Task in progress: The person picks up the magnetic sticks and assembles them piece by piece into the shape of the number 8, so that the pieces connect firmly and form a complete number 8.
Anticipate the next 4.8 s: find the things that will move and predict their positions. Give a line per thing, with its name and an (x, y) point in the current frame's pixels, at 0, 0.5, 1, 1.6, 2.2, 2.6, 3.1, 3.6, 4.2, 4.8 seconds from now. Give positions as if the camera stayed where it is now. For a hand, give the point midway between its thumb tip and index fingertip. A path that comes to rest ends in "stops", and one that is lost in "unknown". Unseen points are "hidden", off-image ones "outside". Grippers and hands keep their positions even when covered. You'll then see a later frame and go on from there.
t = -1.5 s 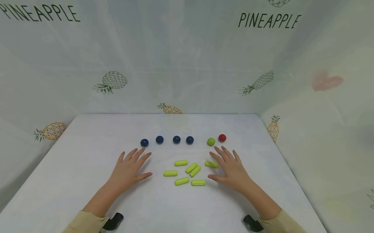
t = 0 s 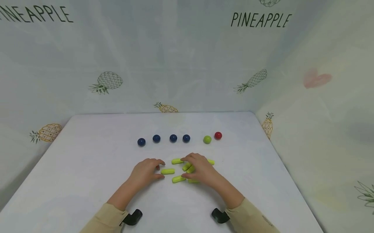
lime green magnetic stick: (168, 171) (168, 171) (166, 169) (165, 156) (163, 147) (163, 150) stops
left hand: (164, 175) (164, 176) (163, 173) (161, 158) (161, 150) stops
right hand: (181, 170) (180, 172) (177, 171) (174, 160) (172, 150) (173, 145) (173, 139) stops

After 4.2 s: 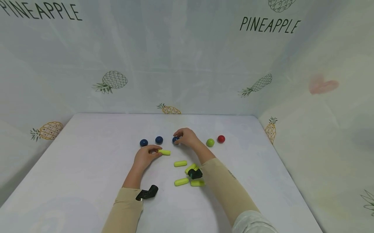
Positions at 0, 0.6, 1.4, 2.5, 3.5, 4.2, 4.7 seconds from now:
dark blue magnetic ball: (176, 140) (176, 139) (179, 146) (176, 152) stops
left hand: (161, 152) (161, 153) (161, 153) (160, 152) (161, 152) (152, 144) (147, 143)
right hand: (174, 140) (174, 140) (176, 147) (174, 153) stops

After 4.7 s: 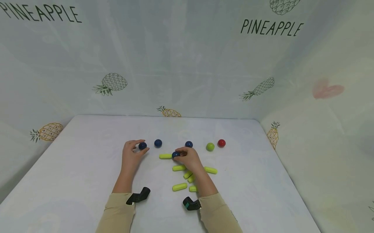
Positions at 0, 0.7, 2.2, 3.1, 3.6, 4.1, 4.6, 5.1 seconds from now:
dark blue magnetic ball: (143, 146) (143, 147) (152, 152) (155, 154) stops
left hand: (145, 146) (146, 148) (153, 153) (157, 156) stops
right hand: (175, 156) (175, 156) (176, 155) (175, 155) (175, 155) (175, 155) (176, 156) (177, 164)

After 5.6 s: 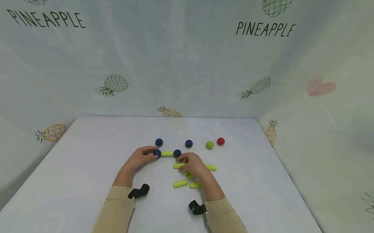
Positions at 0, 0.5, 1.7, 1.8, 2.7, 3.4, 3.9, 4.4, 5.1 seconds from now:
lime green magnetic stick: (179, 166) (180, 166) (165, 164) (164, 164) (157, 165) stops
right hand: (177, 168) (177, 169) (163, 166) (162, 166) (156, 164) (155, 164) (155, 164) (159, 164) (170, 157)

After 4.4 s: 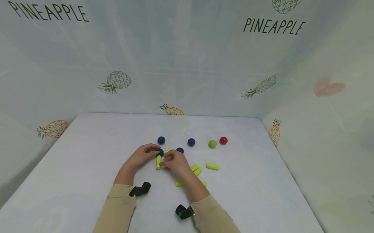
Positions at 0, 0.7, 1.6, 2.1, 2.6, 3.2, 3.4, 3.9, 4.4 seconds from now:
dark blue magnetic ball: (191, 142) (191, 142) (191, 142) (191, 143) (192, 142) (189, 142) (189, 142) (183, 147) (177, 152)
right hand: (161, 163) (173, 156) (191, 142) (191, 142) (191, 142) (189, 142) (188, 143) (182, 147) (176, 153)

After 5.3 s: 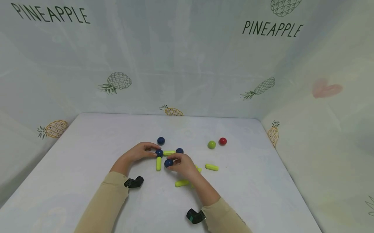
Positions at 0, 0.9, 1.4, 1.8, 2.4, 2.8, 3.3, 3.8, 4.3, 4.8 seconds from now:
dark blue magnetic ball: (168, 163) (162, 172) (160, 173) (159, 174) stops
right hand: (166, 166) (160, 175) (159, 177) (157, 177) (163, 176) (167, 178) (172, 181) (177, 186) (179, 188) (176, 185)

